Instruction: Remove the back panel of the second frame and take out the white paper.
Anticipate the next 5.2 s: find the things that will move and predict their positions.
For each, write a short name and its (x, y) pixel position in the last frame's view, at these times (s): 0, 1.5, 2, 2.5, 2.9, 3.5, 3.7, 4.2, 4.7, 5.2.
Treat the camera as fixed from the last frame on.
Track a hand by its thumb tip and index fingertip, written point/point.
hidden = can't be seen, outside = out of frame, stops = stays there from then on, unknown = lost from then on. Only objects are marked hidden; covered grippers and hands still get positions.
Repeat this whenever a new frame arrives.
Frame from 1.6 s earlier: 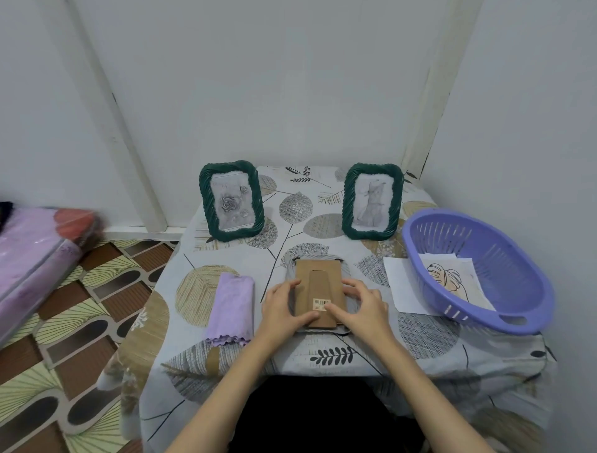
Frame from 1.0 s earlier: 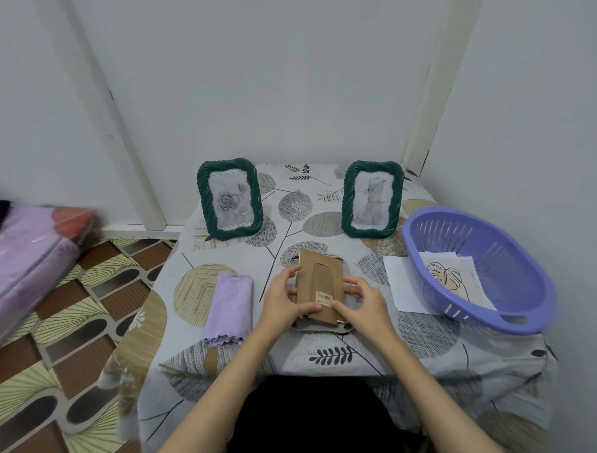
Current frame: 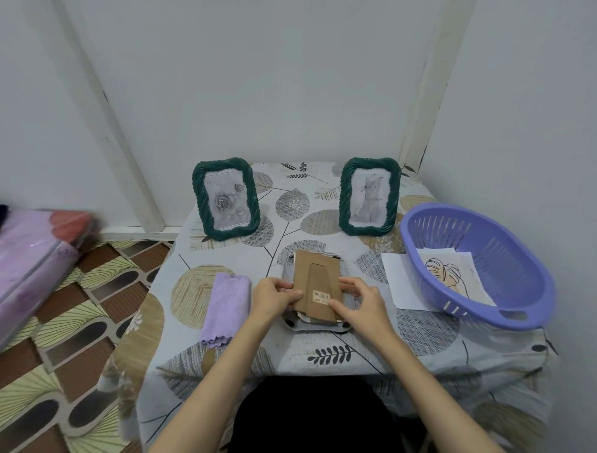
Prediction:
brown cardboard back panel: (317, 286) (266, 267) (256, 291) stops
blank white paper: (313, 320) (313, 320) (313, 320) (313, 320) (324, 288) (319, 291) (325, 284) (346, 282) (344, 270) (364, 263)
left hand: (299, 295)/(292, 288) (253, 293)/(244, 255) (231, 302)/(241, 282) (264, 294)/(255, 275) (314, 293)/(299, 270) (307, 297)/(296, 277) (303, 290)/(295, 272) (317, 321)/(307, 273) (326, 279)/(310, 240) (346, 276)/(342, 239)
right hand: (327, 303)/(337, 280) (351, 292)/(345, 292) (361, 293)/(357, 284) (351, 294)/(356, 281) (331, 302)/(349, 286) (336, 294)/(343, 300) (346, 286)/(350, 292) (365, 285)/(362, 275) (363, 278)/(361, 262) (404, 268)/(398, 246)

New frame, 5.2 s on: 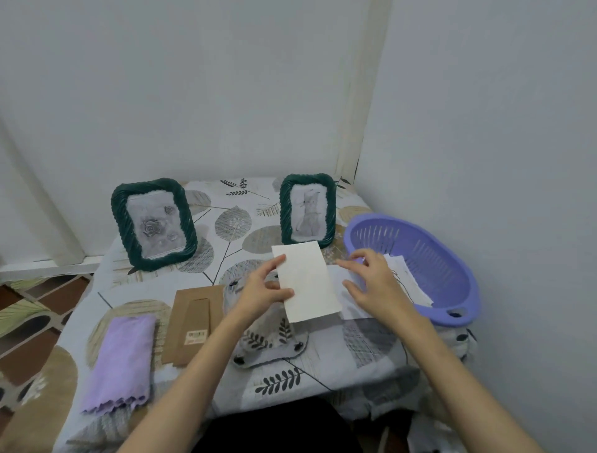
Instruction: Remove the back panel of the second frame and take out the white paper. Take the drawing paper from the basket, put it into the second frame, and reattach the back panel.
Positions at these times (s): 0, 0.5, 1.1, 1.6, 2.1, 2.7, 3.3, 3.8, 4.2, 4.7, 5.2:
blank white paper: (307, 281) (351, 283) (357, 292) (348, 294) stops
leaf drawing paper: (403, 283) (403, 283) (403, 283) (391, 286) (393, 286) (396, 241) (315, 265) (250, 305) (254, 315) (256, 319) (254, 321)
left hand: (291, 295)/(286, 257) (332, 293)/(325, 256) (348, 297)/(335, 275) (362, 263)/(350, 241) (362, 264)/(349, 242) (364, 250)/(360, 222) (304, 264)/(284, 220) (239, 309)/(235, 279) (249, 323)/(242, 288) (251, 334)/(243, 296) (250, 336)/(243, 299)
right hand: (345, 280)/(338, 259) (377, 280)/(370, 254) (371, 279)/(365, 254) (384, 274)/(390, 257) (404, 288)/(408, 265) (409, 244)/(407, 226) (319, 258)/(321, 227) (280, 307)/(270, 287) (282, 326)/(274, 299) stops

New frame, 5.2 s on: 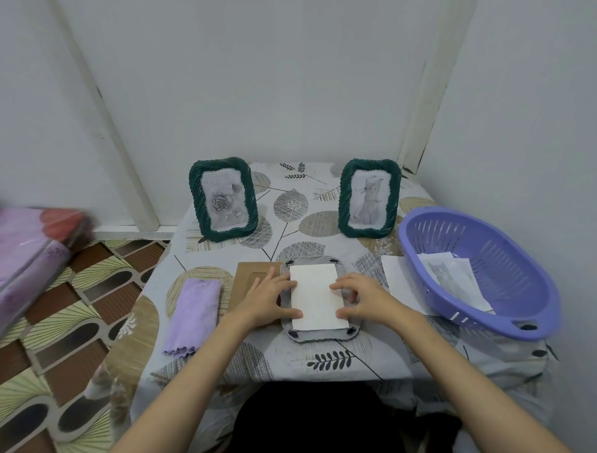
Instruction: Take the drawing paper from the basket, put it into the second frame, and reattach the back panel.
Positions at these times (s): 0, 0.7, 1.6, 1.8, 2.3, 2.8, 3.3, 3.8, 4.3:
brown cardboard back panel: (252, 293) (252, 293) (244, 275) (246, 259) (315, 272) (320, 291) stops
left hand: (302, 313)/(296, 278) (271, 274)/(249, 250) (256, 280)/(228, 246) (258, 258)/(225, 230) (310, 269)/(294, 248) (298, 300)/(293, 267) (295, 300)/(295, 263) (300, 311)/(298, 268) (300, 312)/(299, 270)
right hand: (335, 312)/(329, 286) (329, 311)/(327, 284) (329, 311)/(327, 285) (327, 312)/(325, 284) (330, 280)/(333, 254) (335, 302)/(338, 264) (330, 302)/(337, 261) (335, 315)/(339, 270) (338, 316)/(337, 279)

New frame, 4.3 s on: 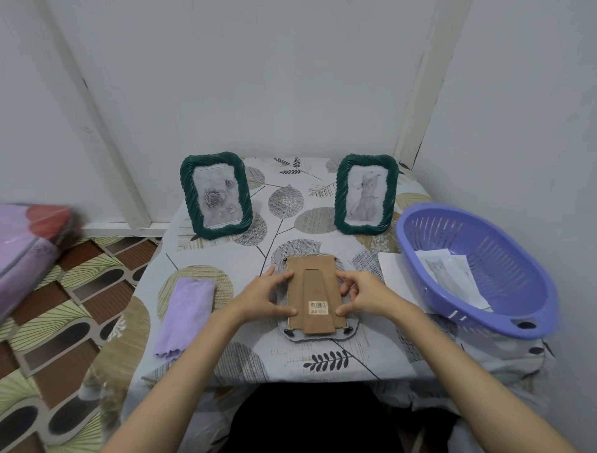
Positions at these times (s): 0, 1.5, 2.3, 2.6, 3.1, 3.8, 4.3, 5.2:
left hand: (296, 311)/(295, 269) (317, 309)/(310, 271) (307, 279)/(298, 256) (297, 267)/(291, 252) (298, 267)/(292, 257) (313, 283)/(303, 262) (324, 317)/(317, 294) (324, 318)/(318, 295)
right hand: (335, 315)/(334, 277) (323, 278)/(327, 257) (319, 282)/(325, 267) (320, 282)/(325, 266) (320, 282)/(326, 265) (329, 288)/(330, 266) (343, 331)/(337, 312) (342, 308)/(339, 309)

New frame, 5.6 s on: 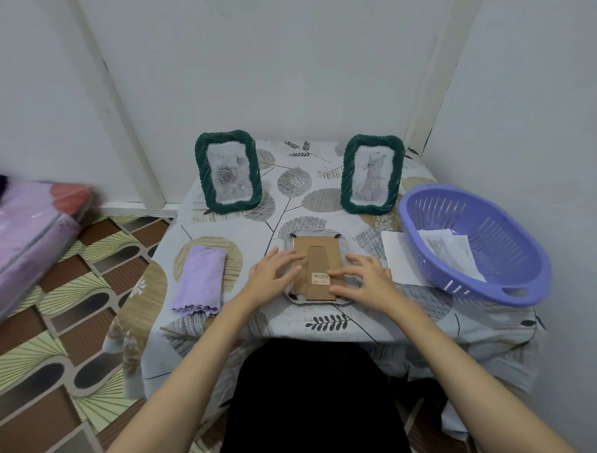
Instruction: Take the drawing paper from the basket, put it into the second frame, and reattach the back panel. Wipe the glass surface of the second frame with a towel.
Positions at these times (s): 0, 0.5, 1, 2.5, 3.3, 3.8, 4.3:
gray picture frame: (319, 268) (319, 268) (318, 267) (301, 236) (313, 260) (307, 264) (309, 266)
lilac towel: (201, 279) (201, 279) (201, 279) (201, 279) (189, 279) (236, 245) (299, 251)
left hand: (306, 266)/(307, 253) (303, 295)/(301, 273) (297, 277)/(299, 256) (277, 244)/(275, 210) (240, 254)/(226, 229) (241, 254)/(232, 229) (311, 267)/(305, 234)
right hand: (328, 289)/(326, 272) (327, 289)/(325, 273) (328, 288)/(327, 262) (324, 258)/(332, 229) (333, 266)/(341, 231) (325, 269)/(333, 235) (326, 269)/(330, 237)

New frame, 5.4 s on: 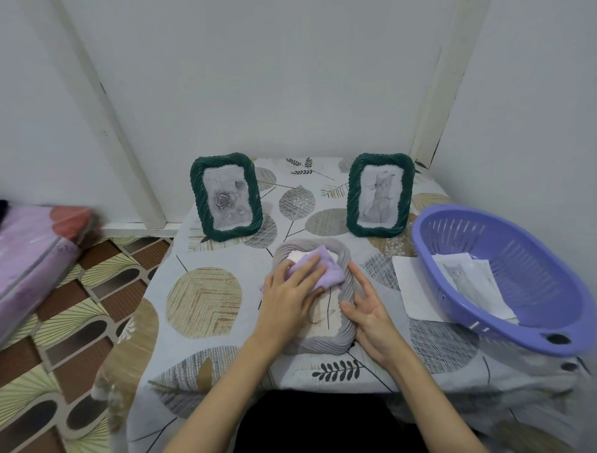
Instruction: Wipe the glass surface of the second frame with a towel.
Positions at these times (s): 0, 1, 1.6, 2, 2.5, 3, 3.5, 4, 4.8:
gray picture frame: (314, 295) (308, 284) (312, 287) (314, 282) (308, 282) (318, 282) (319, 288) (313, 289) (305, 298)
lilac towel: (312, 271) (289, 266) (292, 265) (307, 291) (305, 289) (312, 304) (305, 310) (300, 302) (291, 309)
left hand: (321, 286)/(321, 266) (291, 274)/(291, 255) (292, 271)/(293, 251) (304, 300)/(312, 276) (315, 295)/(318, 273) (314, 314)/(320, 297) (300, 317)/(314, 304) (298, 309)/(308, 298) (304, 312)/(299, 276)
right hand: (336, 308)/(342, 266) (332, 299)/(338, 253) (338, 304)/(341, 253) (344, 293)/(345, 246) (335, 291)/(338, 247) (347, 294)/(350, 248) (346, 296)/(351, 252) (342, 295)/(344, 254) (326, 301)/(332, 257)

